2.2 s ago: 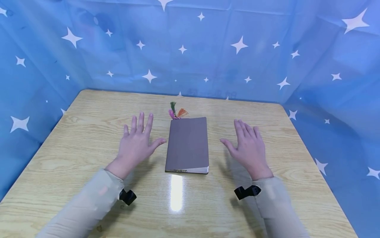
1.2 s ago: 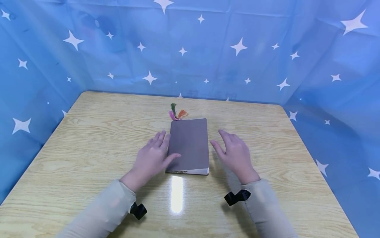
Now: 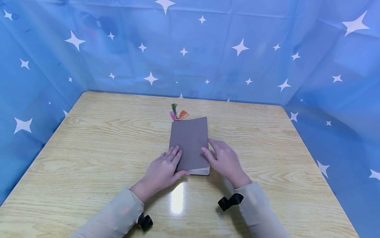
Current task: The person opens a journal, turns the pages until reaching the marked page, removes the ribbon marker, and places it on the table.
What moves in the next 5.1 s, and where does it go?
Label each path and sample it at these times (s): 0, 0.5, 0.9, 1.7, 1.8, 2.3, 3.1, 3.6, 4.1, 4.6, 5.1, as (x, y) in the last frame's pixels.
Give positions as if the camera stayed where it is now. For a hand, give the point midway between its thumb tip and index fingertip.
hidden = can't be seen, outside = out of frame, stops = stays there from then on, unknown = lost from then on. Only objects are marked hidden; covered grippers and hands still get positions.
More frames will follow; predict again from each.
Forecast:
brown-covered journal: (189, 147) (189, 145) (188, 146) (171, 145) stops
left hand: (189, 162) (186, 159) (172, 153) (144, 152) (142, 152) (152, 156) (158, 160) (160, 161) (162, 157) (165, 155) (164, 151)
right hand: (210, 144) (208, 141) (207, 149) (205, 157) (205, 157) (205, 156) (205, 156) (200, 155) (192, 153) (189, 153) (190, 151)

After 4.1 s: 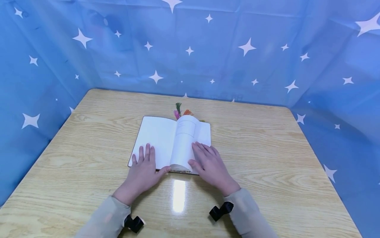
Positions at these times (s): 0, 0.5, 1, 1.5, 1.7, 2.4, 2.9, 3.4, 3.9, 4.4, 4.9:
left hand: (165, 156) (168, 154) (168, 151) (155, 149) (156, 147) (155, 150) (158, 153) (160, 157) (162, 160) stops
right hand: (196, 153) (192, 153) (193, 151) (196, 154) (197, 156) (201, 163) (203, 164) (203, 164) (200, 162) (197, 161) (195, 158)

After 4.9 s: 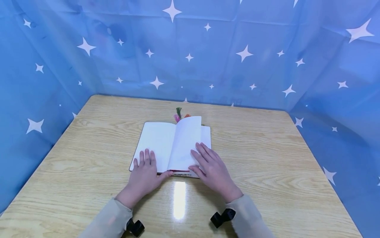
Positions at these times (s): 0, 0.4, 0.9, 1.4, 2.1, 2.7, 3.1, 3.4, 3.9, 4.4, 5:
red bookmark with pink tassel: (180, 172) (180, 172) (180, 172) (180, 172) (180, 172) (180, 172) (183, 149) (182, 149) (185, 149) (192, 149) (204, 149)
right hand: (195, 160) (195, 159) (193, 161) (192, 163) (195, 152) (198, 145) (197, 145) (195, 145) (197, 146) (204, 145) (218, 145)

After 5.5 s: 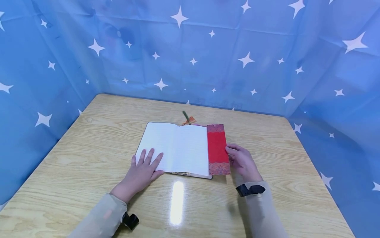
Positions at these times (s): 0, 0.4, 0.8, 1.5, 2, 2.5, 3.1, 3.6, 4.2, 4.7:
red bookmark with pink tassel: (218, 149) (223, 151) (226, 154) stops
right hand: (231, 147) (236, 150) (238, 151) (239, 152) (212, 159) (207, 163) (206, 164) (205, 162) (203, 158) (198, 154)

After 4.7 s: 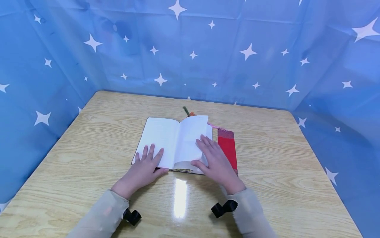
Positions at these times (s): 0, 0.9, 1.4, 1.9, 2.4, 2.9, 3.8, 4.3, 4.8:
left hand: (170, 160) (170, 149) (165, 148) (164, 147) (164, 153) (162, 156) stops
right hand: (198, 151) (190, 152) (189, 153) (200, 153) (208, 156) (209, 161) (209, 163) (207, 163) (204, 160)

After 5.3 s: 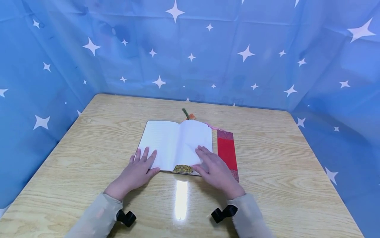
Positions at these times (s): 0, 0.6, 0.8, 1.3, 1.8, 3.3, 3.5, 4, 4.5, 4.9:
yellow bookmark with patterned ends: (183, 169) (183, 169) (183, 169) (183, 169) (183, 169) (183, 169) (183, 169) (183, 169) (184, 148) (183, 148)
left hand: (162, 160) (165, 160) (165, 159) (163, 154) (162, 151) (163, 157) (162, 159) stops
right hand: (198, 159) (189, 156) (186, 156) (185, 155) (184, 156) (191, 151) (195, 147) (197, 145) (197, 145) (196, 149)

